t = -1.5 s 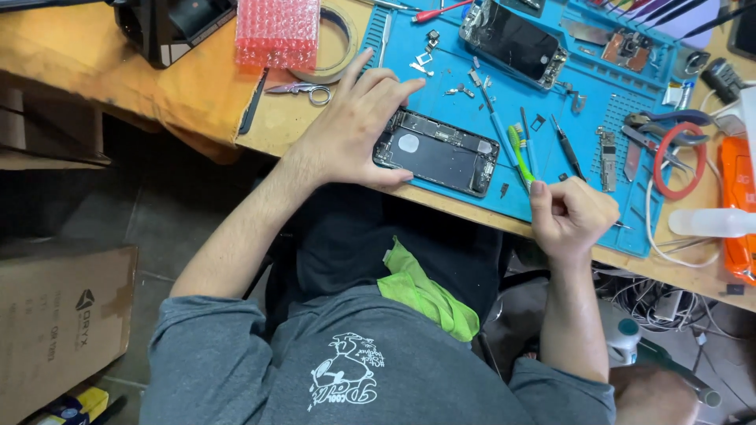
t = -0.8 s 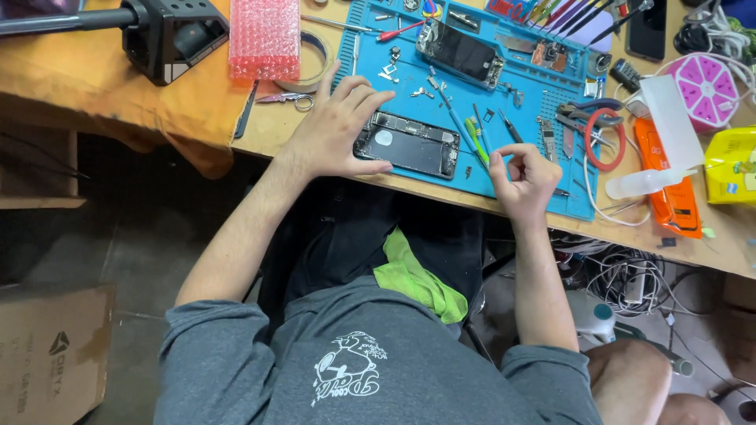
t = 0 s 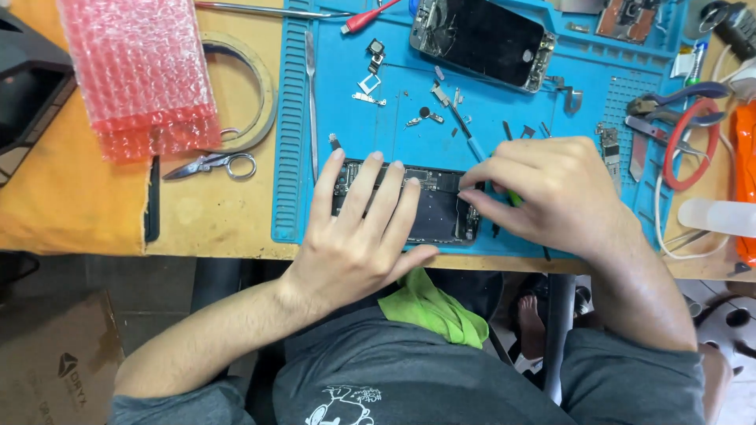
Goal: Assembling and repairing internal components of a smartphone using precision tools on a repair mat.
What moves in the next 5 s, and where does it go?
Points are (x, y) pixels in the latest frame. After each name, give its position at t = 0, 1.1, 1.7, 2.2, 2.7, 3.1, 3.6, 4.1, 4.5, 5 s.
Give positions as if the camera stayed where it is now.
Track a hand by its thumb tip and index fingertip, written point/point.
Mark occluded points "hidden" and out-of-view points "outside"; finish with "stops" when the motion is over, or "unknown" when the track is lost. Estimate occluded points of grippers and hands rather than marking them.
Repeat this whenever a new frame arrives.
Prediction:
left hand: (447, 250)/(411, 182) (448, 245)/(430, 189) (448, 246)/(428, 190) (445, 243)/(425, 184) (443, 237)/(419, 184) (441, 238)/(421, 200) (442, 236)/(421, 193) (437, 228)/(425, 195) (443, 238)/(432, 187) (407, 214)/(413, 189)
right hand: (458, 185)/(470, 188) (470, 187)/(471, 187) (470, 191)/(472, 168) (458, 187)/(476, 180) (455, 186)/(477, 181) (457, 184)/(477, 180) (451, 195)/(462, 172) (468, 192)/(476, 165) (467, 192)/(470, 169) (480, 214)/(481, 174)

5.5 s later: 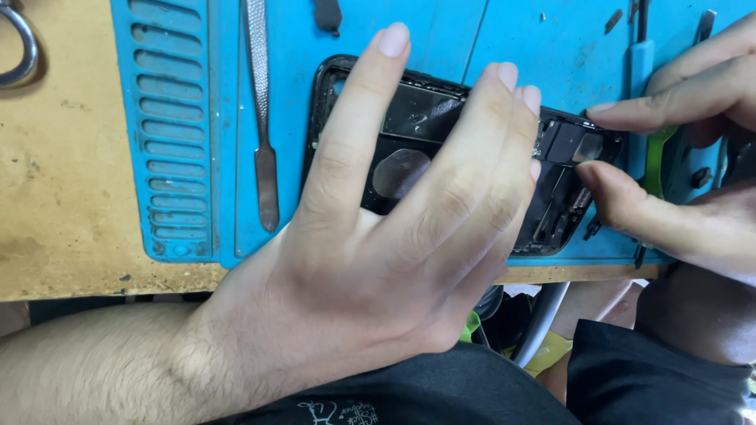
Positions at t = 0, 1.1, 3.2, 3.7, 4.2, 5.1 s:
left hand: (516, 197)/(520, 142) (526, 181)/(525, 130) (508, 204)/(501, 164) (498, 205)/(487, 169) (547, 215)/(536, 169) (529, 266)/(536, 203)

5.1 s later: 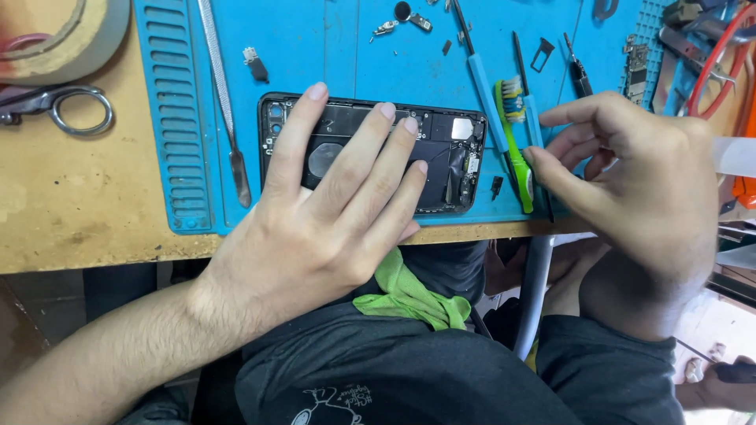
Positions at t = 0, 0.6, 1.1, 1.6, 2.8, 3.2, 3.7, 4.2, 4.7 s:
light-blue-handled double-ended pry tool: (534, 128) (625, 116) (639, 219) (597, 203) (589, 186) (581, 196) (577, 187) (583, 180) (578, 179)
left hand: (430, 211)/(417, 163) (425, 208)/(413, 160) (410, 182)/(417, 155) (436, 169)/(423, 134) (450, 132)/(431, 136) (472, 95)/(457, 104) (481, 109)/(461, 128) (472, 121)/(447, 141) (480, 109)/(453, 134)
right hand: (529, 152)/(548, 125) (613, 124)/(659, 87) (611, 213)/(653, 217) (573, 198)/(615, 215) (549, 179)/(579, 171) (544, 190)/(537, 171) (549, 183)/(536, 168) (569, 174)/(539, 159) (567, 170)/(539, 161)

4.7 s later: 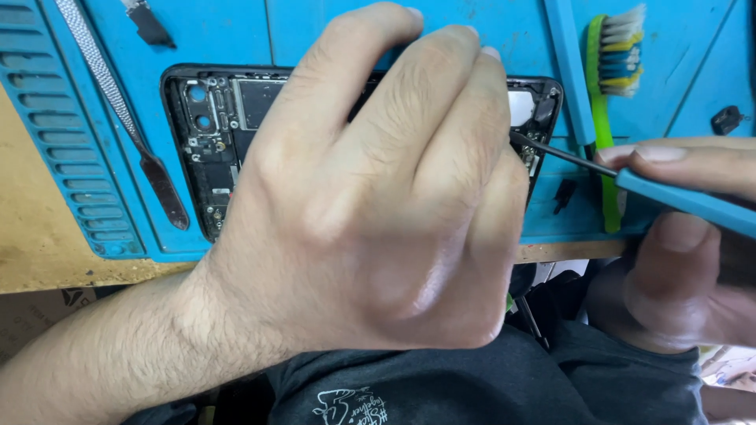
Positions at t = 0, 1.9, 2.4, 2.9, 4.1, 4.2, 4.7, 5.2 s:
light-blue-handled double-ended pry tool: (706, 209) (573, 310) (577, 317) (559, 311) (571, 310) (570, 308) (567, 304) (592, 311)
right hand: (690, 200)/(637, 162) (629, 327)/(593, 223) (587, 329)/(562, 210) (565, 307)/(575, 275) (561, 301)/(568, 230) (555, 297)/(561, 253) (545, 290)/(553, 267) (576, 308)/(575, 238)

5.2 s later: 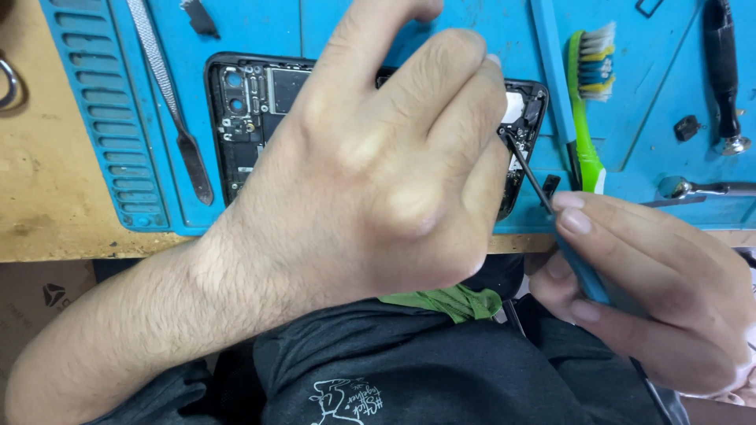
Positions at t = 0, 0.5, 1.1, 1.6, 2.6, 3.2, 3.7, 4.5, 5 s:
light-blue-handled double-ended pry tool: (589, 281) (605, 280) (622, 290) (631, 1) stops
left hand: (498, 98)/(449, 164) (512, 99)/(444, 163) (508, 101)/(491, 76) (479, 245)/(413, 96) (446, 214)/(437, 119) (439, 183)/(414, 122) (447, 215)/(429, 106) (450, 209)/(422, 105) (436, 201)/(414, 103)
right hand: (571, 296)/(571, 228) (551, 267)/(579, 284) (578, 266)/(594, 236) (637, 155)/(730, 49) (481, 135)/(503, 108) (467, 126)/(486, 121) (485, 107)/(498, 109) (470, 98)/(499, 103) (464, 104)/(489, 113)

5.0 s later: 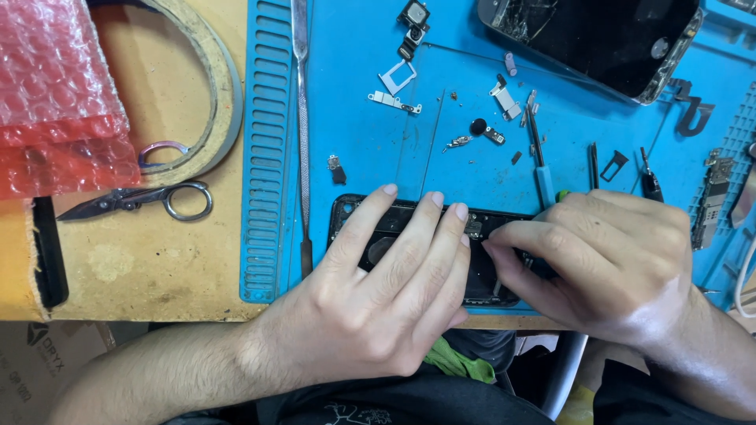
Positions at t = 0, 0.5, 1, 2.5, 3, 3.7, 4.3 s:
left hand: (479, 304)/(463, 237) (429, 295)/(440, 220) (434, 305)/(430, 215) (444, 307)/(430, 227) (450, 305)/(430, 230) (448, 305)/(427, 224) (437, 304)/(426, 226)
right hand: (490, 232)/(505, 238) (496, 261)/(463, 231) (466, 251)/(458, 236) (480, 268)/(462, 239) (490, 282)/(468, 241) (472, 270)/(463, 240) (472, 268)/(460, 239)

